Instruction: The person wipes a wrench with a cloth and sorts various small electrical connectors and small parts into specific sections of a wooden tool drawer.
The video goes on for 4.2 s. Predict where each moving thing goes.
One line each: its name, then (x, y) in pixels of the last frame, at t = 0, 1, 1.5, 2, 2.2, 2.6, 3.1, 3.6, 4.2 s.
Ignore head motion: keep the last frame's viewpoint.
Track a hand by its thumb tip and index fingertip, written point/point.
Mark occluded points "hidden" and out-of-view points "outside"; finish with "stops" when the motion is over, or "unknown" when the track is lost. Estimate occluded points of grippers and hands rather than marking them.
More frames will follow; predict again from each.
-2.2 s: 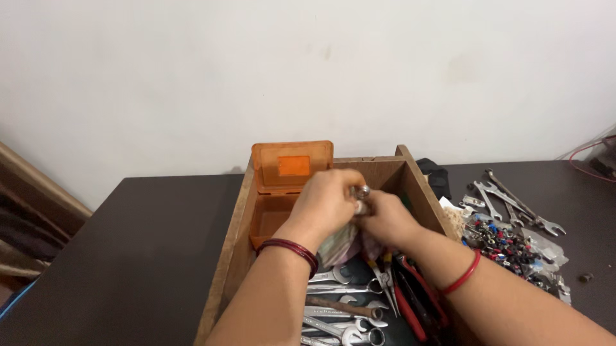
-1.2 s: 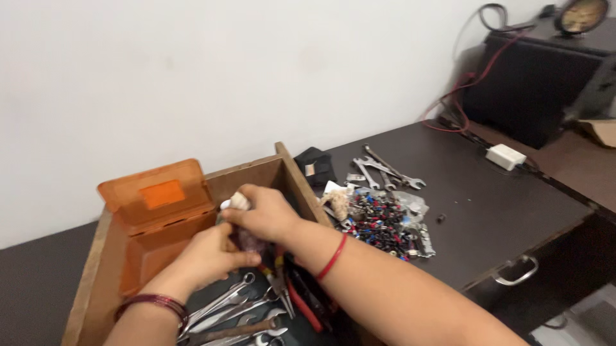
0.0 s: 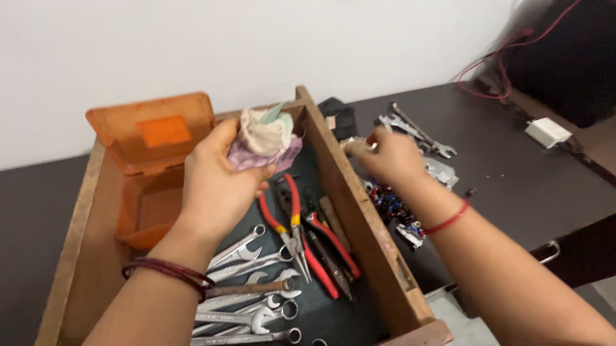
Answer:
purple, cream and green cloth: (265, 139) (269, 144) (267, 148) (273, 153) (268, 148) (232, 133) (218, 129) (181, 134) (219, 141)
long steel ring wrench: (413, 124) (413, 124) (413, 124) (411, 134) (414, 137) (427, 79) (224, 222) (204, 212) (226, 212)
bundle of beige twine: (354, 147) (360, 326) stops
left hand: (270, 164)/(263, 129) (277, 165)/(267, 134) (268, 174)/(257, 140) (272, 176)/(264, 141) (267, 175)/(257, 136) (246, 153)/(232, 132) (230, 135)/(175, 104) (150, 110)/(173, 130) (192, 129)/(174, 125)
right hand: (353, 148)/(371, 146) (418, 122)/(417, 119) (418, 146)/(423, 141) (419, 163)/(422, 157) (421, 163)/(423, 160) (394, 117)/(396, 113) (220, 246)/(209, 233) (223, 278)/(224, 261) (229, 252)/(228, 236)

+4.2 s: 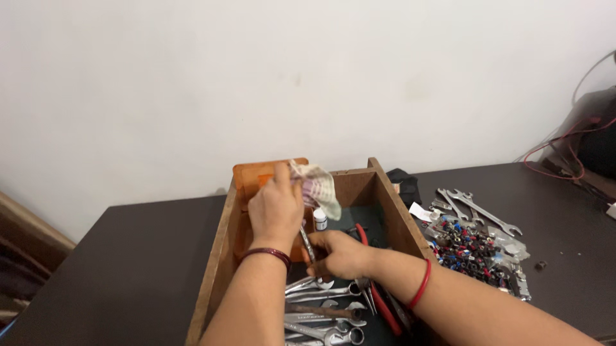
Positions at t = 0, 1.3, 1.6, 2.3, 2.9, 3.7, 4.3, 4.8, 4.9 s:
purple, cream and green cloth: (314, 188) (289, 186) (314, 196) (341, 206) (378, 227) (352, 204) (305, 211) (304, 228) (305, 236)
long steel ring wrench: (307, 244) (296, 289) (304, 280) stops
large open-ended wrench: (486, 213) (486, 213) (486, 213) (477, 210) (471, 209) (465, 167) (303, 189) (309, 191) (308, 193)
left hand: (299, 179)/(287, 175) (269, 165)/(261, 179) (295, 171)/(286, 178) (325, 181)/(320, 184) (359, 201)/(367, 208) (332, 181)/(334, 186) (289, 177)/(310, 183) (315, 170)/(316, 179) (306, 164)/(309, 172)
right hand: (309, 274)/(309, 262) (320, 290)/(320, 285) (313, 264)/(314, 257) (454, 196)/(455, 193) (483, 226)/(479, 217) (461, 179)/(464, 174) (302, 200)/(294, 200) (306, 206)/(305, 207) (302, 215)/(306, 204)

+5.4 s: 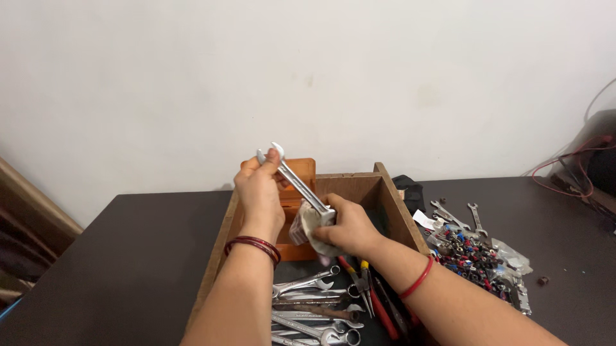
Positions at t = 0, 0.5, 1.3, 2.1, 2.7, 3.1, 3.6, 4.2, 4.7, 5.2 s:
purple, cream and green cloth: (314, 231) (333, 200) (310, 247) (336, 205) (336, 210) stops
large open-ended wrench: (296, 183) (315, 196) (291, 193) (312, 206) (300, 214) (304, 216) stops
left hand: (273, 149)/(277, 155) (320, 184)/(324, 184) (282, 165)/(285, 166) (328, 200)/(328, 201) (326, 208)/(324, 208) (329, 208)/(325, 212) (328, 209)/(324, 211) (324, 214)/(322, 212) (328, 216)/(326, 215) (326, 219)/(326, 212)
right hand: (317, 234)/(321, 209) (326, 196)/(327, 191) (305, 233)/(309, 218) (337, 187)/(336, 178) (333, 197)/(337, 189) (339, 187)/(340, 187) (334, 191)/(339, 187) (326, 203)/(332, 191) (335, 190)/(338, 195) (330, 196)/(335, 192)

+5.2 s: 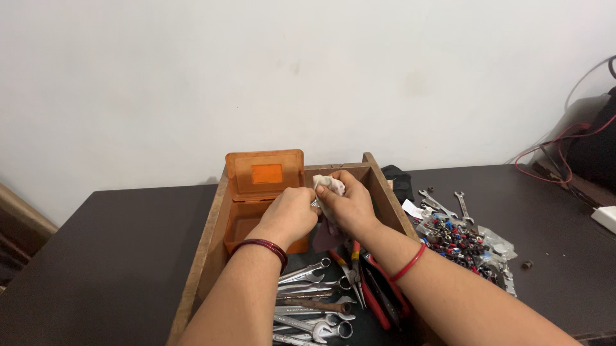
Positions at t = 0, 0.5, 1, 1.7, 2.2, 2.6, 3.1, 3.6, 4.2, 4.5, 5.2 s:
purple, cream and green cloth: (327, 202) (326, 194) (327, 199) (328, 197) (326, 198) (326, 200) (324, 203) (323, 204) (318, 209) (318, 206) (324, 190)
large open-ended wrench: (296, 210) (276, 212) (290, 213) (291, 268) (286, 280) (282, 280) (281, 280) (296, 277) stops
left hand: (315, 211)/(316, 205) (308, 207)/(309, 196) (312, 218)/(309, 210) (321, 268)/(320, 266) (316, 279)/(316, 271) (302, 277)/(302, 274) (306, 279)/(301, 272) (319, 276)/(304, 269) (327, 273)/(322, 256) (336, 257)/(335, 243) (347, 194)/(331, 174)
right hand: (319, 188)/(324, 184) (318, 191)/(324, 182) (324, 181)/(327, 181) (322, 181)/(328, 179) (320, 183)/(326, 180) (320, 184)/(326, 182) (318, 187)/(323, 183) (316, 191)/(322, 188) (309, 200)/(316, 192) (309, 203)/(316, 191) (334, 168)/(324, 177)

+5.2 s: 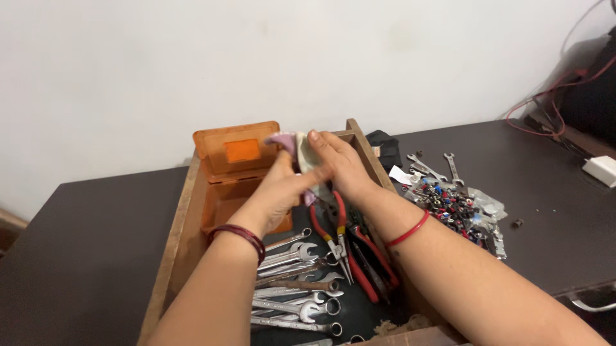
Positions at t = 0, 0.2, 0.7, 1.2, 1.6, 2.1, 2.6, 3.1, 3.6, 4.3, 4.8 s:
purple, cream and green cloth: (304, 161) (302, 172) (300, 179) (296, 176) (295, 181) (298, 185) (304, 211) (340, 294) (354, 303) stops
small flat grey metal piece: hidden hidden hidden hidden (441, 188) (447, 173) (392, 173) (313, 179) (282, 190) (239, 205) (239, 205)
short silver open-ended wrench: hidden hidden hidden (403, 199) (403, 199) (403, 199) (403, 199) (403, 199) (403, 199) (403, 199) (394, 190)
left hand: (328, 165)/(311, 144) (300, 141)/(312, 153) (297, 145)/(306, 163) (291, 143)/(296, 166) (292, 147)/(301, 160) (295, 146)/(305, 160) (325, 179)/(320, 196) (365, 304)/(350, 280) (312, 193)/(304, 195) (326, 189)/(319, 183) (325, 192)/(319, 187)
right hand: (313, 137)/(304, 147) (311, 139)/(302, 155) (365, 117)/(355, 135) (437, 187)/(440, 183) (443, 191)/(438, 186) (448, 161)/(446, 161) (389, 163)/(384, 157) (314, 171)/(304, 158) (311, 145)/(300, 149) (427, 197)/(424, 189) (401, 209)/(394, 201)

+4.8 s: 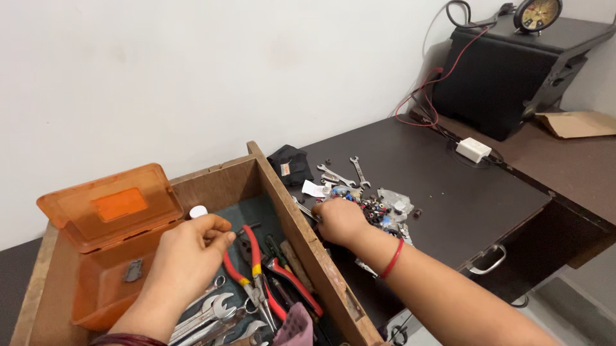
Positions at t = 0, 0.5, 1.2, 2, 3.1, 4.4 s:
short silver open-ended wrench: (307, 210) (305, 187) (237, 305) (212, 332) stops
small white and silver part: (366, 266) (366, 266) (366, 266) (366, 266) hidden (165, 237)
left hand: (232, 233)/(226, 228) (216, 221)/(212, 216) (182, 199)/(180, 203) (222, 216)/(219, 216) (228, 221)/(228, 220) (176, 251)/(178, 230)
right hand: (323, 224)/(315, 216) (316, 193)/(325, 197) (225, 294)/(236, 290) (311, 222)/(308, 219) (356, 279)/(357, 258) (258, 251)/(256, 242)

